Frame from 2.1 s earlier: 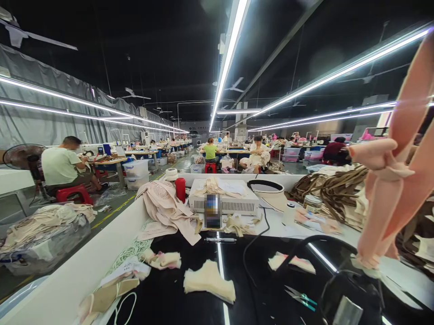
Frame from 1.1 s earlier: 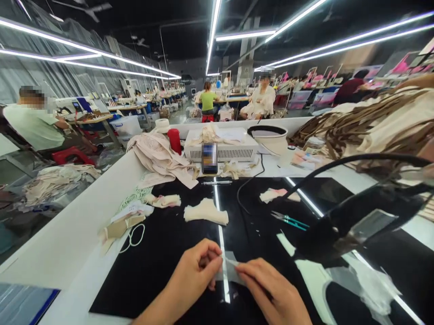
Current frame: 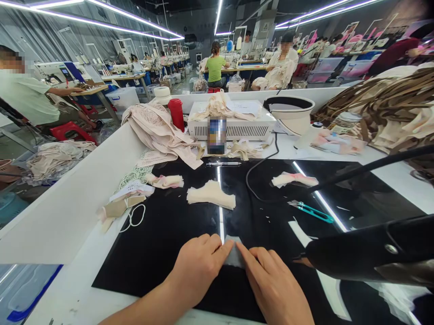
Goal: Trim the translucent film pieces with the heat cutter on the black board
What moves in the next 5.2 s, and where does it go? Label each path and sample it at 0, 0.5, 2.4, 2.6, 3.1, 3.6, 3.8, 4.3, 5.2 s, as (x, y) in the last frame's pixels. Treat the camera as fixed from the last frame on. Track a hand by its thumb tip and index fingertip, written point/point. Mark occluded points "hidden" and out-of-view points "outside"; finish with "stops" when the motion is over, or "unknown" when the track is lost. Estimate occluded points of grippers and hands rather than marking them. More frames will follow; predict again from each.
black handheld heat cutter: (376, 253) (376, 253) (419, 232) (405, 221) (321, 209) (324, 208) (321, 208) (314, 203) (425, 264)
translucent film piece: (233, 252) (232, 252) (242, 254) (244, 253) (250, 257) (251, 257) (249, 257) (248, 256) (244, 255)
left hand: (222, 246)/(231, 241) (218, 245)/(230, 240) (250, 276)/(240, 250) (251, 277)/(240, 249) (256, 282)/(245, 251) (257, 283)/(245, 251) (255, 281)/(244, 250) (256, 279)/(244, 251) (244, 274)/(243, 255)
right hand: (250, 263)/(236, 241) (251, 262)/(236, 243) (405, 280)/(419, 211) (363, 235)/(360, 193) (277, 220)/(289, 195) (275, 213)/(287, 195) (275, 216)/(285, 193) (269, 210)/(277, 191) (358, 266)/(359, 226)

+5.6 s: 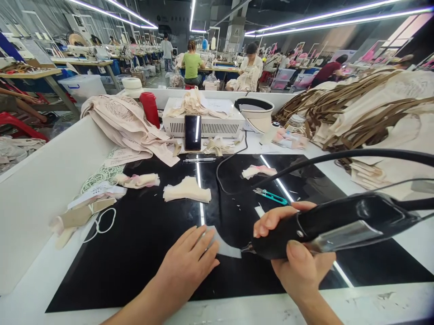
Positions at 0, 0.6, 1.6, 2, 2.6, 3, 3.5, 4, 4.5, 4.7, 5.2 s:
black handheld heat cutter: (332, 226) (333, 229) (327, 226) (337, 234) (300, 223) (263, 219) (253, 212) (273, 219) (268, 218) (246, 208) (229, 203)
translucent film piece: (220, 243) (211, 246) (211, 244) (210, 245) (210, 243) (204, 242) (200, 242) (208, 240) (206, 238) (199, 243) (198, 245)
left hand: (218, 258)/(219, 245) (230, 250)/(232, 252) (234, 256)/(238, 250) (234, 255)/(238, 250) (191, 259)/(195, 245) (192, 257)/(191, 250) (185, 250)/(188, 245) (183, 249)/(185, 251) (183, 248)/(186, 240) stops
right hand: (289, 237)/(295, 207) (290, 241)/(295, 211) (282, 232)/(290, 209) (287, 240)/(294, 213) (257, 247)/(264, 206) (222, 241)/(232, 206) (215, 234)/(225, 203) (238, 234)/(246, 202) (234, 235)/(242, 202) (213, 227)/(221, 199) (196, 219)/(205, 197)

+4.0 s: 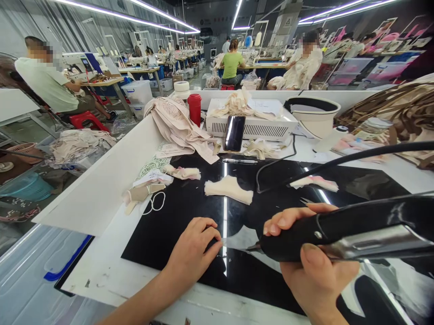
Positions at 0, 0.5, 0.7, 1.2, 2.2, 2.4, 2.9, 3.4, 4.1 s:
black handheld heat cutter: (353, 233) (345, 231) (315, 214) (289, 206) (312, 213) (361, 227) (341, 223) (330, 218) (330, 235)
translucent film piece: (243, 240) (241, 238) (234, 241) (233, 242) (235, 239) (243, 241) (242, 252) (245, 255) (242, 256)
left hand: (217, 242)/(220, 244) (216, 241)/(221, 234) (218, 242)/(222, 233) (217, 241)/(224, 233) (209, 239)/(226, 237) (210, 248)/(227, 247) (229, 263)/(242, 243) (237, 280)/(247, 243) (239, 291)/(245, 241)
right hand: (300, 239)/(310, 209) (296, 238)/(304, 208) (270, 225)/(278, 200) (247, 215)/(257, 196) (268, 224)/(275, 198) (310, 235)/(313, 205) (295, 233)/(300, 203) (282, 231)/(289, 200) (284, 245)/(286, 211)

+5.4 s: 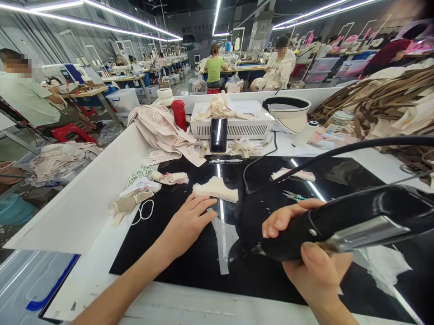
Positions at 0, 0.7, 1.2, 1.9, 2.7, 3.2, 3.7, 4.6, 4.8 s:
black handheld heat cutter: (346, 226) (305, 214) (297, 224) (288, 246) (334, 228) (300, 239) (310, 235) hidden (313, 257)
translucent film piece: (224, 237) (228, 243) (227, 243) (229, 244) (237, 251) (234, 249) (237, 250) (234, 254) (239, 253)
left hand: (209, 219)/(218, 220) (234, 281)/(239, 238) (234, 279)/(242, 237) (236, 281)/(242, 240) (230, 273)/(234, 262) (228, 275)/(238, 262) (228, 285)/(241, 263) (228, 289)/(241, 266) (231, 289)/(238, 264)
right hand: (301, 237)/(302, 205) (269, 227)/(277, 203) (269, 235)/(276, 206) (272, 256)/(273, 223) (311, 236)/(315, 206) (278, 254)/(278, 217) (287, 248)/(287, 214) (267, 282)/(268, 234) (299, 267)/(296, 223)

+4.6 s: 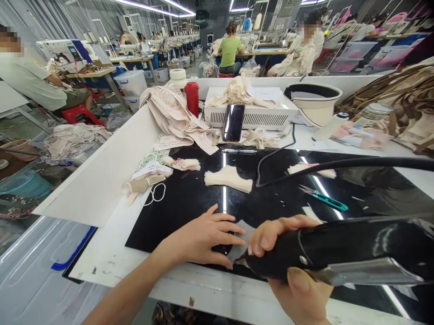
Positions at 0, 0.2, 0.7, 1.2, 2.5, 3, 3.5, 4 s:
translucent film piece: (242, 241) (248, 240) (252, 239) (253, 238) (241, 241) (231, 222) (226, 175) (221, 172)
left hand: (234, 271)/(248, 252) (238, 271)/(245, 250) (247, 271)/(257, 241) (246, 270)/(254, 241) (224, 224)/(227, 228) (231, 211)/(223, 207) (220, 173)/(219, 166) (215, 171)/(218, 168)
right hand: (292, 268)/(290, 223) (330, 258)/(324, 214) (337, 236)/(340, 207) (336, 228)/(346, 205) (285, 239)/(279, 234) (241, 211)/(239, 220) (234, 173)/(232, 178) (220, 181)/(219, 176)

